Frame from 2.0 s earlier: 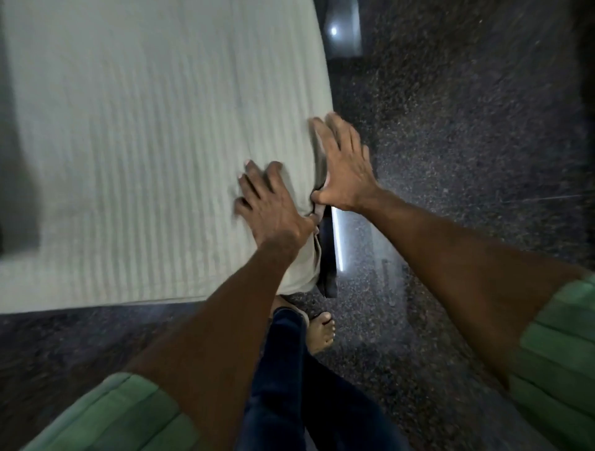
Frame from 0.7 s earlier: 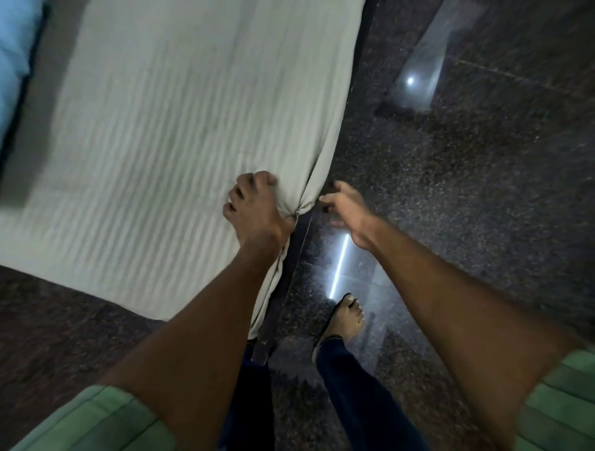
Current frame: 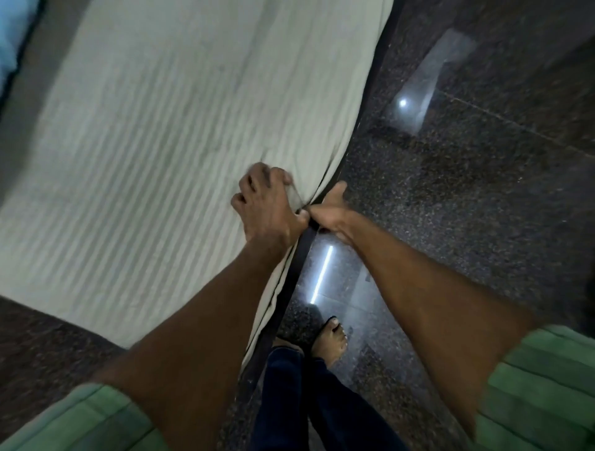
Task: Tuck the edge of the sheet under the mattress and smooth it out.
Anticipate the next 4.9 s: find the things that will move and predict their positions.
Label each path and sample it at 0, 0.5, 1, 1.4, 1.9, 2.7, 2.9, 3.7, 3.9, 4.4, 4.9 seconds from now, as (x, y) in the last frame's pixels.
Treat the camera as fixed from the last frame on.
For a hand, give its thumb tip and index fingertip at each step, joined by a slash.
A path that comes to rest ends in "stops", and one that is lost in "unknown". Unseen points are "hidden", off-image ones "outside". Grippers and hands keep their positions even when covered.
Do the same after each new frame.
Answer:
beige striped bed sheet: (177, 153) (191, 150) (193, 147) (201, 146) (201, 128) (199, 106) (208, 112) (210, 103) (212, 94) (209, 88) (213, 75)
left hand: (304, 215)/(283, 183) (313, 203)/(290, 166) (324, 149)/(317, 138) (341, 126)/(312, 103) (342, 118)/(317, 103) (356, 66)/(344, 30) (366, 71)/(353, 28) (366, 65)/(330, 2) (372, 62)/outside (373, 23)/outside (376, 32)/outside
right hand: (299, 213)/(332, 191) (322, 166)/(364, 151) (345, 132)/(360, 127) (339, 122)/(380, 104) (359, 81)/(379, 73) (397, 65)/(403, 81) (368, 51)/(376, 65) (369, 56)/(415, 33) (367, 53)/(396, 37) (381, 29)/(388, 22) (377, 27)/(389, 24)

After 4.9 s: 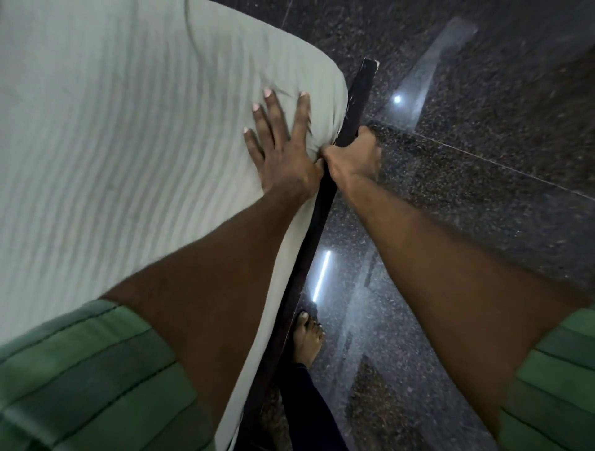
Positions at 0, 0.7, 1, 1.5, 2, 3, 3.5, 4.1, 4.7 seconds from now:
beige striped bed sheet: (153, 153) (238, 153) stops
left hand: (322, 156)/(298, 96) (202, 271)/(191, 220) outside unknown
right hand: (323, 149)/(340, 137) (221, 273)/(222, 235) (42, 439)/(58, 387) unknown

